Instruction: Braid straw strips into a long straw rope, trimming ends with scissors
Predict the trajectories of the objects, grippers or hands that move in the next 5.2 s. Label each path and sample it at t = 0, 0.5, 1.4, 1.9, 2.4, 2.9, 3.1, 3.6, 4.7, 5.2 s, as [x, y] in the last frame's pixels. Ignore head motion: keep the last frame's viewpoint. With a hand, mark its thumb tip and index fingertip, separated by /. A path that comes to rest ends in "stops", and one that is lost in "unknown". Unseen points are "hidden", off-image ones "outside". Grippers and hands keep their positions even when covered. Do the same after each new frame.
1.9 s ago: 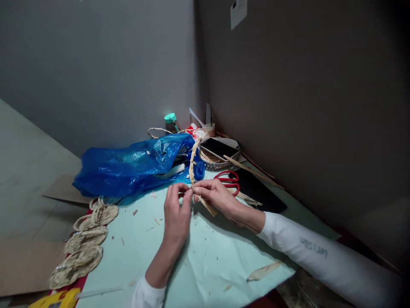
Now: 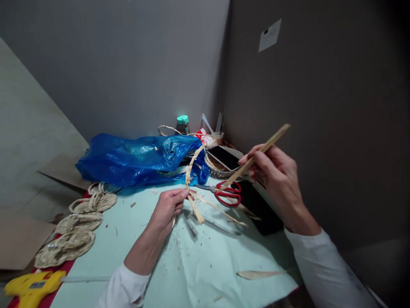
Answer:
braided straw rope: [190, 166] [191, 168] [183, 165] [180, 165] [182, 167] [200, 171] [199, 170] [189, 167] [193, 165] [205, 171]
long flat straw strip: [255, 157] [236, 172] [233, 199] [213, 240] [196, 251] [213, 253] [234, 240] [227, 238] [210, 210] [202, 219]
left hand: [193, 191]/[195, 194] [194, 191]/[195, 196] [186, 186]/[191, 191] [184, 184]/[190, 188] [185, 186]/[186, 187] [199, 194]/[198, 192] [200, 193]/[197, 191] [192, 190]/[191, 189] [193, 194]/[191, 192] [206, 203]/[205, 205]
right hand: [254, 154]/[249, 158] [238, 168]/[238, 168] [228, 202]/[223, 213] [207, 241]/[211, 254] [199, 258]/[187, 251] [197, 203]/[190, 205] [194, 203]/[191, 210] [202, 208]/[197, 191] [223, 174]/[224, 176] [208, 185]/[211, 188]

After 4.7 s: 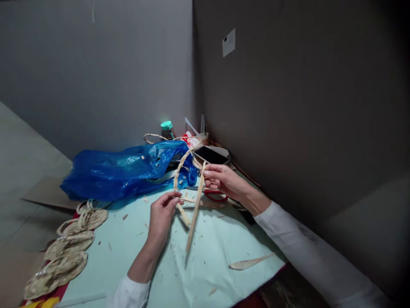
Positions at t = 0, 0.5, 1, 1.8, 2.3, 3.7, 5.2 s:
braided straw rope: [179, 169] [189, 173] [186, 172] [189, 173] [194, 177] [190, 172] [186, 175]
long flat straw strip: [196, 210] [191, 220] [186, 215] [191, 215] [200, 204] [200, 236] [201, 241]
left hand: [181, 197]/[180, 195] [193, 203]/[193, 205] [190, 201]/[190, 207] [194, 203]/[193, 207] [199, 211]/[198, 211] [193, 202]/[192, 205] [188, 201]/[191, 203]
right hand: [204, 174]/[206, 175] [192, 186]/[196, 188] [190, 198]/[193, 195] [197, 181]/[200, 190] [205, 171]/[208, 177] [188, 195]/[189, 195] [192, 203]/[194, 206]

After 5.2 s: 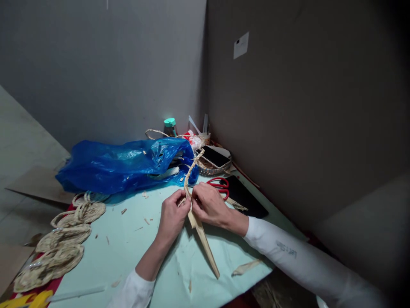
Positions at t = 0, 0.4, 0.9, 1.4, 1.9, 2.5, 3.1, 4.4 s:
braided straw rope: [190, 172] [189, 171] [174, 172] [180, 170] [183, 165] [182, 164] [182, 165] [192, 173]
long flat straw strip: [202, 237] [203, 237] [202, 204] [188, 233] [192, 199] [204, 212] [212, 234] [201, 248]
left hand: [191, 197]/[193, 199] [189, 198]/[192, 199] [175, 194]/[176, 197] [181, 194]/[177, 197] [179, 188]/[183, 187] [181, 187]/[182, 184] [184, 187]/[182, 182] [186, 202]/[187, 204]

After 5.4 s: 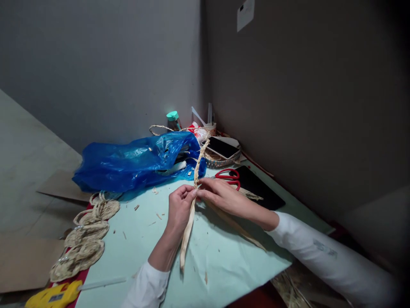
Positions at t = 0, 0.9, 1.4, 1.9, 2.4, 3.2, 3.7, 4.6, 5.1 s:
braided straw rope: [199, 162] [202, 156] [205, 153] [197, 160] [200, 165] [207, 165] [197, 142] [111, 86] [114, 105]
left hand: [200, 189]/[197, 193] [194, 192]/[198, 190] [204, 195]/[208, 200] [203, 190]/[205, 190] [198, 191]/[202, 198] [203, 196]/[202, 203] [198, 196]/[200, 203] [180, 184]/[186, 188] [175, 185]/[178, 194]
right hand: [197, 191]/[198, 194] [202, 183]/[207, 199] [201, 179]/[206, 192] [201, 194]/[197, 194] [206, 199]/[206, 197] [210, 162]/[208, 166] [196, 117]/[198, 122] outside [33, 5]/[29, 6]

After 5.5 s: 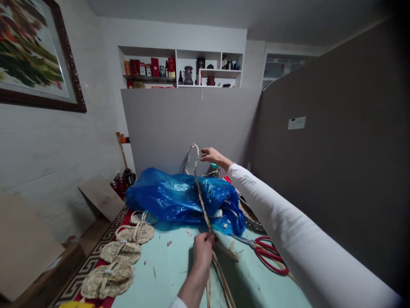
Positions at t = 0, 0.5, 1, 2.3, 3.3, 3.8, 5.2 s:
braided straw rope: [196, 175] [201, 184] [212, 189] [222, 193] [211, 206] [214, 210] [227, 205]
left hand: [214, 233]/[216, 243] [221, 233]/[220, 240] [222, 234]/[217, 236] [228, 261]/[233, 253] [222, 248]/[219, 257] [225, 258]/[218, 262] [235, 256]/[224, 244]

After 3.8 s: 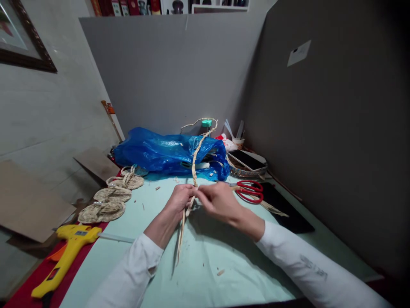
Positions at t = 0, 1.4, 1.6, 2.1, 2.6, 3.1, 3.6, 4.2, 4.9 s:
braided straw rope: [195, 153] [208, 147] [205, 148] [204, 149] [205, 148] [205, 149] [203, 150] [208, 147] [206, 151]
left hand: [203, 191]/[197, 193] [211, 186]/[203, 180] [210, 188]/[204, 184] [202, 189]/[203, 197] [215, 209]/[220, 212] [207, 186]/[206, 184] [207, 188]/[204, 186] [207, 187]/[211, 189] [203, 189]/[200, 197]
right hand: [197, 191]/[201, 198] [204, 185]/[209, 196] [206, 185]/[212, 196] [205, 184]/[205, 194] [208, 178]/[207, 187] [206, 182]/[208, 191] [206, 183]/[208, 194] [208, 181]/[208, 189] [210, 191]/[208, 194]

